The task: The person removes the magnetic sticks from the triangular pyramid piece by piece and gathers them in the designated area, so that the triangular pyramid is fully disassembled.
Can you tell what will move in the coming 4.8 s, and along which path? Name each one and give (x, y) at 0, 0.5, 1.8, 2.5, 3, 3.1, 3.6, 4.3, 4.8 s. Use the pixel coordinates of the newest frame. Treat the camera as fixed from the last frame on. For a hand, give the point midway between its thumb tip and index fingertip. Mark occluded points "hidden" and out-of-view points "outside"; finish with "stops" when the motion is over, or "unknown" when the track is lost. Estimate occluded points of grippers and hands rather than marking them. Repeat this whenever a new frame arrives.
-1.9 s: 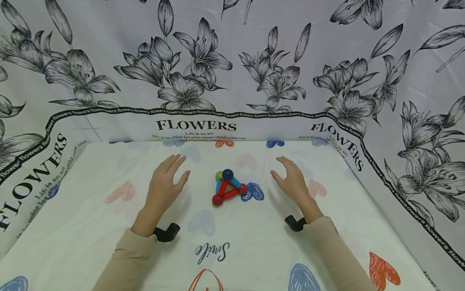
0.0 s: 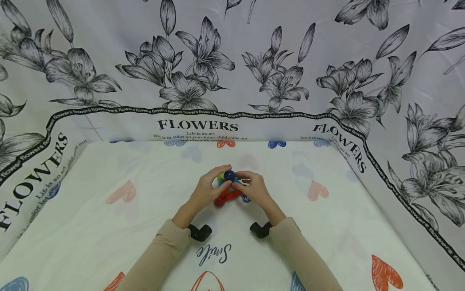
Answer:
dark blue magnetic ball: (230, 175) (230, 176) (226, 176) (219, 176) (215, 176) (214, 176) (209, 177) (203, 179) (200, 181)
light blue magnetic stick: (236, 181) (237, 181) (239, 179) (243, 180) (247, 181) (248, 182) (250, 184) (251, 186) (253, 187)
red magnetic stick: (223, 192) (223, 192) (222, 193) (220, 190) (218, 191) (217, 191) (214, 191) (211, 192) (209, 193)
left hand: (226, 177) (228, 177) (224, 177) (216, 176) (212, 177) (212, 177) (207, 177) (199, 180) (196, 182)
right hand: (228, 180) (227, 180) (230, 180) (235, 179) (240, 181) (241, 181) (246, 183) (249, 185) (251, 187)

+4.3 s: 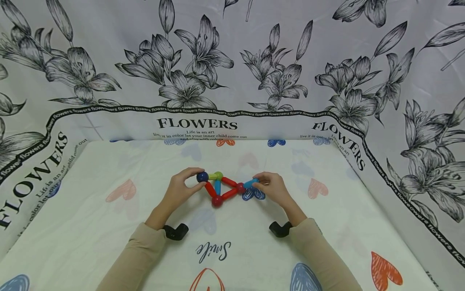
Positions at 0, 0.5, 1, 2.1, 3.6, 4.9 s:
dark blue magnetic ball: (203, 177) (200, 179) (196, 182) (194, 185) stops
left hand: (199, 178) (196, 180) (192, 182) (188, 186) stops
right hand: (248, 182) (250, 185) (251, 186) (252, 190) (233, 178) (199, 175)

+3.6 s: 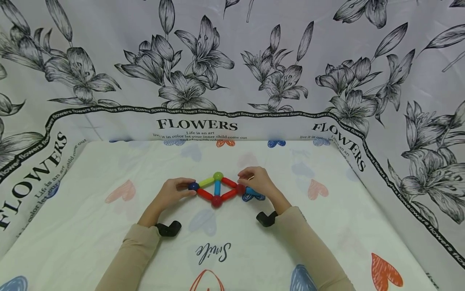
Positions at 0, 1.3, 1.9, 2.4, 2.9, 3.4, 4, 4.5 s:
right hand: (233, 179) (198, 176) (196, 183) (197, 185) (196, 184) (198, 181) (198, 179) (195, 183)

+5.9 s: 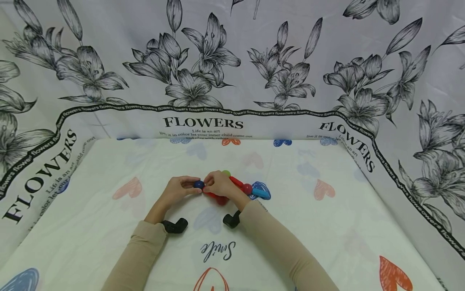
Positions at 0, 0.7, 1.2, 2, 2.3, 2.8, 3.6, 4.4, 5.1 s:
dark blue magnetic ball: (199, 185) (197, 182) (198, 176) (201, 165) (203, 164) stops
left hand: (194, 185) (192, 181) (194, 175) (197, 164) (198, 163) (201, 162) (197, 162) (197, 169) (209, 179)
right hand: (198, 188) (197, 191) (197, 194) (197, 194) (197, 194) (198, 194) (202, 189) (218, 173) (219, 174)

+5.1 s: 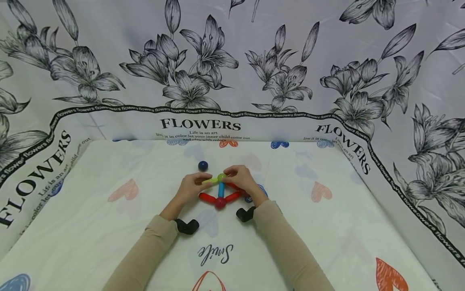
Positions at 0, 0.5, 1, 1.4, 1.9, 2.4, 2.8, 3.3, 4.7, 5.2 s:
yellow-green magnetic stick: (210, 182) (210, 181) (210, 181) (207, 183) (200, 185) (189, 183) (180, 181) (170, 179) (162, 181) (163, 180)
left hand: (207, 181) (206, 182) (205, 182) (204, 183) (197, 186) (187, 184) (177, 181) (167, 179) (159, 180) (160, 178)

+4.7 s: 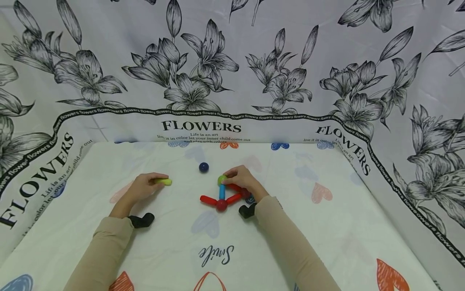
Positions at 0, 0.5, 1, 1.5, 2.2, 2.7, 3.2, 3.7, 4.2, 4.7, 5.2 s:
red magnetic stick: (209, 200) (209, 200) (209, 200) (209, 200) (209, 200) (209, 200) (209, 200) (209, 200) (198, 199) (184, 197) (172, 193)
left hand: (160, 182) (162, 180) (176, 184) (190, 190) (205, 199) (208, 203) (208, 204) (208, 203) (197, 202) (182, 199) (170, 196)
right hand: (216, 180) (219, 178) (220, 181) (216, 190) (213, 203) stops

